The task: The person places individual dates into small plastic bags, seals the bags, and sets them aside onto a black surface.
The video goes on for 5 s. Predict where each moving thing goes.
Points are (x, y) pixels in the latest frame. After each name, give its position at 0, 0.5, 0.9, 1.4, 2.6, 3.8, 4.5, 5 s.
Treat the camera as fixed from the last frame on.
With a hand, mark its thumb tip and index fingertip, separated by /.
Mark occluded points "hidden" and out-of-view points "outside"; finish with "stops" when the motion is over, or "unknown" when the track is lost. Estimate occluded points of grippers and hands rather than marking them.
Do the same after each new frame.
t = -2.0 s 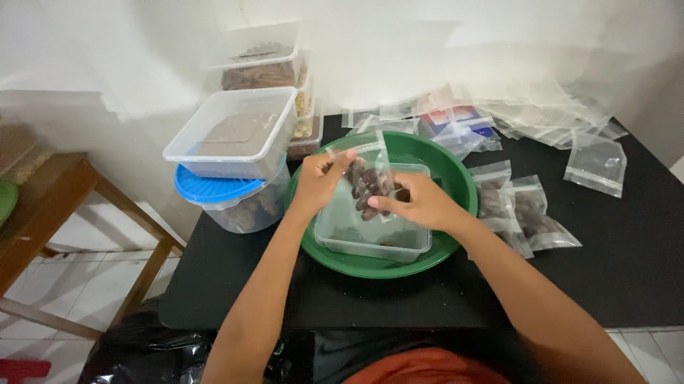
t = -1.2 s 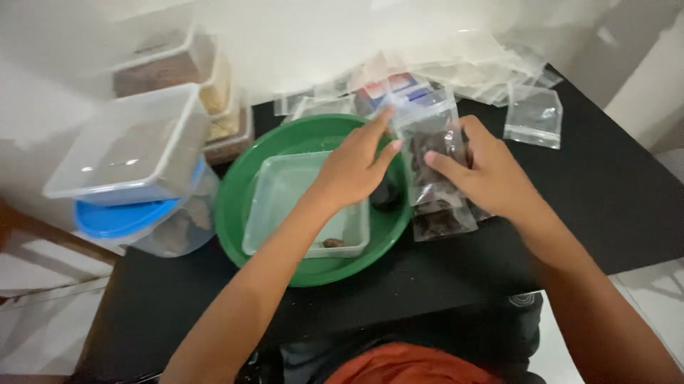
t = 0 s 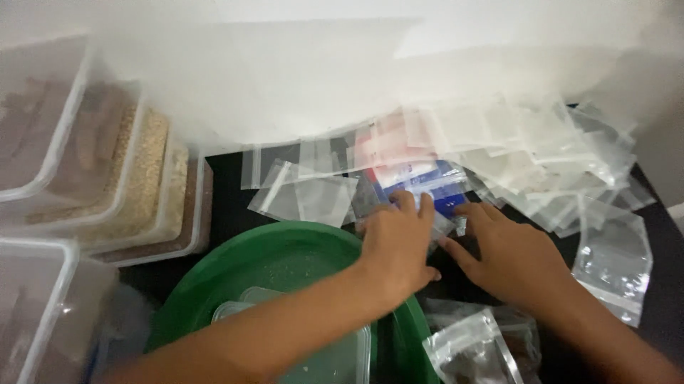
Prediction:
small clear zip bag: (430, 222) (442, 206) (400, 263) outside outside outside outside outside
left hand: (440, 281)/(424, 193) (471, 202)/(444, 133) (427, 261)/(351, 166) outside outside outside outside outside
right hand: (445, 244)/(457, 216) (478, 206)/(470, 207) (418, 303)/(405, 279) outside outside outside outside outside

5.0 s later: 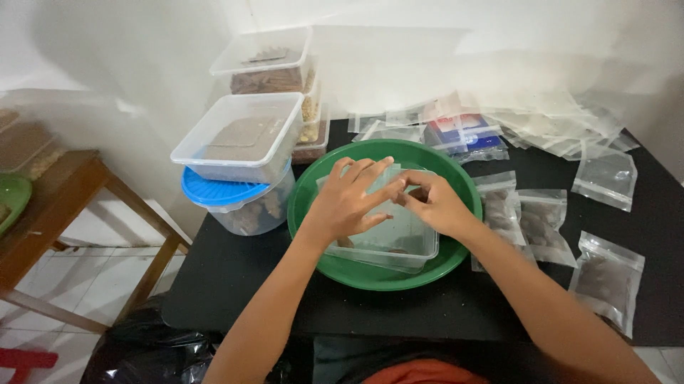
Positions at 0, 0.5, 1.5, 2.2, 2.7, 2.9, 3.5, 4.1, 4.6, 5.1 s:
small clear zip bag: (379, 188) (374, 189) (373, 192) (375, 196) (376, 196) (377, 193) (364, 170) (374, 168) (375, 163) (370, 160)
left hand: (385, 212)/(405, 181) (389, 210)/(407, 183) (392, 214)/(404, 183) (391, 215)/(399, 184) (392, 223)/(407, 193) (389, 220)/(402, 191) (390, 203)/(369, 195) (373, 198)/(359, 208) (368, 183)/(359, 199) (368, 189)/(353, 209)
right hand: (394, 193)/(392, 198) (394, 194)/(396, 199) (395, 191)/(391, 197) (401, 186)/(394, 188) (395, 204)/(383, 195) (397, 202)/(392, 197) (388, 195)/(391, 183) (380, 203)/(382, 195) (380, 195)/(386, 190) (386, 203)/(390, 198)

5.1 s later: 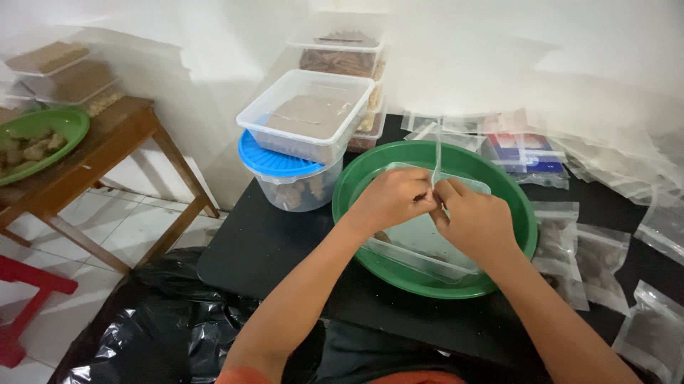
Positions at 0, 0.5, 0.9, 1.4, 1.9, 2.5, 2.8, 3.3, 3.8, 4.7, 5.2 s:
small clear zip bag: (437, 160) (419, 156) (424, 161) (431, 176) (448, 198) (448, 201) (435, 190) (426, 182) (439, 191) (440, 190) (441, 201)
left hand: (432, 189)/(411, 205) (425, 187)/(406, 207) (435, 198)/(412, 213) (452, 221)/(426, 230) (436, 232)/(469, 182) (452, 241)/(464, 184) (448, 218)/(448, 167) (442, 212)/(434, 155) (462, 218)/(453, 165) (459, 212)/(447, 156) (463, 219)/(460, 171)
right hand: (440, 207)/(447, 202) (455, 197)/(458, 199) (445, 199)/(448, 180) (439, 217)/(448, 193) (440, 207)/(445, 217) (437, 213)/(445, 219) (445, 200)/(452, 215) (464, 192)/(467, 173) (466, 194)/(467, 160) (469, 205)/(470, 162) (448, 223)/(440, 201)

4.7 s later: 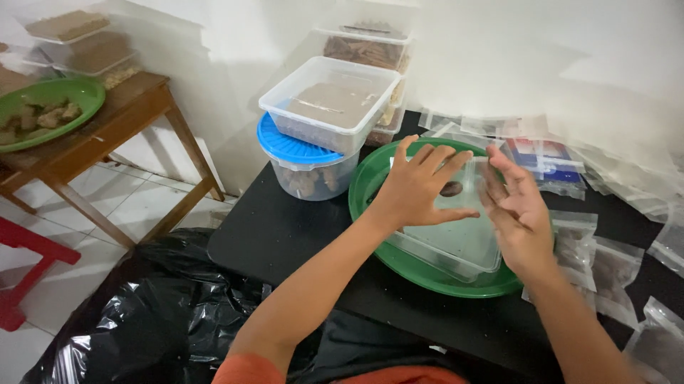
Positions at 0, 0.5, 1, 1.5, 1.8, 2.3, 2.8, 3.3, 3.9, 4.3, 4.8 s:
small clear zip bag: (460, 187) (459, 198) (460, 193) (462, 200) (463, 200) (462, 199) (401, 146) (411, 154) (402, 143) (407, 146) (410, 150)
brown date: (394, 225) (394, 225) (394, 225) (394, 225) (394, 225) (394, 225) (394, 225) (394, 225) (394, 225) (408, 231) (411, 234)
left hand: (477, 211)/(471, 153) (480, 218)/(482, 170) (477, 215)/(481, 166) (471, 221)/(484, 172) (472, 217)/(486, 171) (474, 226)/(486, 179) (436, 158)/(400, 105) (439, 156)/(409, 124) (429, 146)/(394, 117) (435, 153)/(397, 113) (435, 153)/(406, 108)
right hand: (488, 204)/(493, 161) (463, 222)/(456, 199) (462, 216)/(455, 201) (454, 222)/(449, 213) (454, 217)/(453, 222) (450, 224)/(454, 241) (456, 229)/(444, 224) (425, 238)/(455, 269) (412, 229)/(400, 224) (407, 229)/(403, 233) (415, 242)/(410, 238)

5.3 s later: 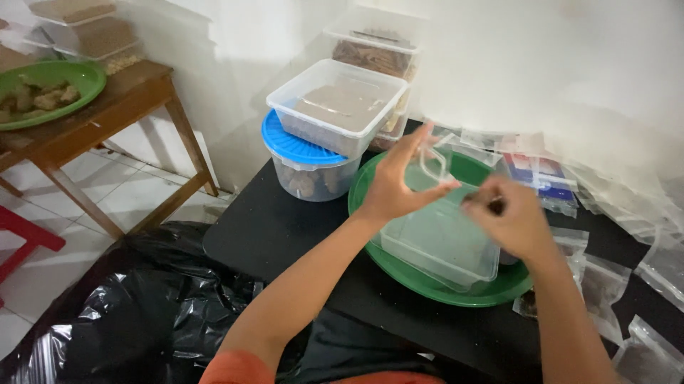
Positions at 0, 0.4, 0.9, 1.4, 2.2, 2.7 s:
small clear zip bag: (427, 171) (450, 193) (448, 191) (446, 197) (439, 209) (442, 210)
brown date: (495, 206) (501, 204) (508, 190) (436, 215) (433, 224) (434, 226)
brown date: (472, 203) (480, 191) (431, 198) (424, 224) (424, 233) (426, 236)
left hand: (457, 188)/(429, 122) (473, 223)/(476, 158) (471, 221)/(472, 148) (461, 204)/(463, 162) (450, 207)/(465, 180) (454, 213)/(459, 170)
right hand: (464, 206)/(474, 208) (472, 193)/(492, 200) (506, 196)/(502, 187) (482, 172)/(492, 166) (459, 184)/(456, 210) (456, 179)/(471, 227)

